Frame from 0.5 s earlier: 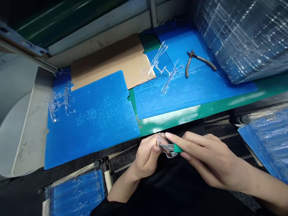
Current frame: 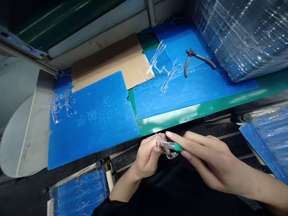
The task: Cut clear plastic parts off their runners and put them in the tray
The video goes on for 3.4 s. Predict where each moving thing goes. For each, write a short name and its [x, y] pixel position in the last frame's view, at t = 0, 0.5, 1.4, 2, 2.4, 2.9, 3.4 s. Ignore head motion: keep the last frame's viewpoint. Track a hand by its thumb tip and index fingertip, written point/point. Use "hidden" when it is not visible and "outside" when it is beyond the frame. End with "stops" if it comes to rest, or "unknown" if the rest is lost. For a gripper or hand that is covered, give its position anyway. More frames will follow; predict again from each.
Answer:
green utility knife: [176, 146] [180, 133] [182, 152] [183, 152] [184, 149] [186, 150] [190, 121]
clear plastic glasses-shaped part: [164, 148] [165, 148] [167, 151] [169, 151] [169, 151] [170, 151] [173, 142]
left hand: [158, 149]/[168, 155] [160, 147]/[171, 155] [164, 151]/[170, 158] [164, 150]/[170, 159] [164, 150]/[170, 158] [165, 152]/[171, 160] [171, 130]/[179, 125]
right hand: [185, 151]/[168, 133] [186, 141]/[173, 124] [194, 157]/[174, 138] [195, 156]/[175, 137] [194, 155]/[174, 136] [196, 155]/[176, 136] [176, 126]/[175, 122]

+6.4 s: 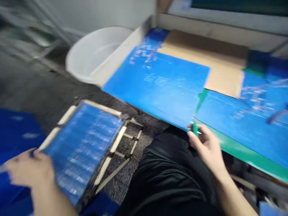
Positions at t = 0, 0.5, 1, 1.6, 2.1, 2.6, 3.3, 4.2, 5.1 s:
green utility knife: [195, 128] outside [275, 96] [270, 103] stops
grey-handled cutting pliers: [280, 114] [280, 114] [280, 114] outside [207, 146] [207, 144] [212, 141] [240, 171] [229, 147]
clear plastic glasses-shaped part: [250, 93] [250, 93] [238, 92] [210, 111] [213, 118] [217, 119] [225, 120] [207, 94] [207, 94]
clear plastic glasses-shaped part: [254, 112] [254, 112] [257, 109] [245, 115] [261, 131] [262, 132] [258, 130] [252, 130] [243, 123]
clear plastic zigzag runner: [256, 101] [256, 101] [260, 98] [228, 116] [235, 127] [237, 129] [239, 125] [239, 125] [264, 133]
right hand: [189, 131]/[188, 129] outside [281, 98]/outside outside [217, 152]/[213, 154] [215, 151]/[209, 153] [219, 144]/[213, 150] [252, 181]/[241, 184] [234, 153]/[227, 155]

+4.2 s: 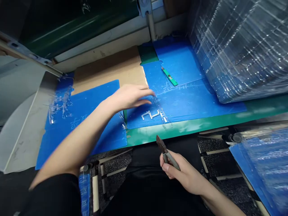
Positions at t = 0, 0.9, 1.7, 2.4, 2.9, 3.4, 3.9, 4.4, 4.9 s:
green utility knife: [170, 76] [170, 76] [170, 76] [170, 76] [170, 76] [170, 76] [163, 74] [161, 132] [161, 142]
grey-handled cutting pliers: [166, 154] [149, 140] [147, 141] [168, 143] [188, 142] [180, 64] [182, 68] stops
clear plastic glasses-shaped part: [161, 110] [132, 121] [130, 125] [146, 115] [146, 115] [146, 115] [141, 114] [117, 124] [120, 133]
clear plastic zigzag runner: [150, 115] [148, 118] [145, 123] [155, 109] [125, 103] hidden hidden hidden hidden
left hand: [150, 104]/[152, 100] [132, 117]/[132, 125] [129, 121]/[130, 130] [145, 107]/[140, 112] [107, 110]/[110, 110] [80, 115]/[81, 123] [142, 100]/[140, 108] [116, 107]/[118, 116] [118, 115]/[123, 121]
right hand: [162, 164]/[164, 169] [143, 149]/[146, 151] [140, 153]/[142, 155] [164, 151]/[164, 154] [179, 148]/[178, 147] [177, 72]/[185, 63] [159, 73]/[162, 74] [136, 139]/[140, 140] [136, 156]/[141, 155]

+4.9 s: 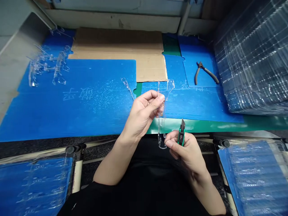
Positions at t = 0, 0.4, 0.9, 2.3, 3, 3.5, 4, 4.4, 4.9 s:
green utility knife: [181, 134] [183, 128] [184, 132] [192, 127] [178, 145] [178, 145] [186, 140] [191, 140] [178, 146]
clear plastic glasses-shaped part: [162, 115] [154, 103] [161, 126] [179, 140] [180, 143] [180, 144] [165, 122] [173, 124] [160, 128]
left hand: [167, 95]/[161, 103] [161, 95]/[153, 94] [165, 131]/[168, 130] [174, 141]/[176, 139] [172, 141]/[170, 145] [172, 143]/[171, 147] [143, 108]/[146, 111] [174, 133]/[183, 128] [167, 140]/[162, 133]
right hand: [163, 143]/[165, 143] [182, 125]/[174, 120] [191, 137]/[185, 126] [194, 134]/[189, 119] [190, 151]/[184, 133] [187, 152]/[184, 132] [174, 139]/[176, 132] [180, 135]/[181, 136] [185, 151]/[180, 140]

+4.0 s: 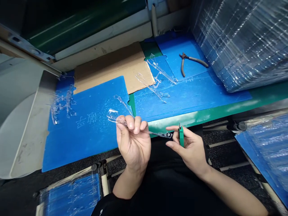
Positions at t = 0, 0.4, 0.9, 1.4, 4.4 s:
green utility knife: [181, 136] [186, 136] [174, 145] [173, 147] outside
clear plastic glasses-shaped part: [125, 105] [125, 105] [125, 105] [125, 105] [180, 121]
clear plastic glasses-shaped part: [142, 128] [156, 126] [142, 133] [144, 135] hidden
left hand: [120, 122]/[126, 122] [165, 133]/[170, 127] [153, 143]/[152, 136] [155, 145]/[153, 139] [196, 129]/[198, 125]
right hand: [165, 139]/[167, 131] [169, 134]/[169, 135] [177, 149]/[168, 139] [177, 152]/[168, 141] outside

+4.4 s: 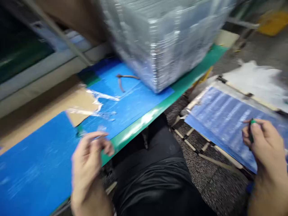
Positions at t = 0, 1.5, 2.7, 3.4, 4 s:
green utility knife: [252, 129] [110, 150] [102, 167] [108, 150] [100, 158]
clear plastic glasses-shaped part: [98, 139] [87, 175] [98, 171] [99, 172] [96, 178]
left hand: [102, 142]/[110, 136] [74, 183]/[98, 172] [84, 176]/[105, 173] [87, 176]/[105, 171] [84, 185]/[107, 179]
right hand: [246, 119]/[239, 120] [114, 154]/[102, 145] [111, 169]/[93, 160] [111, 157]/[104, 148] [87, 169]/[88, 167]

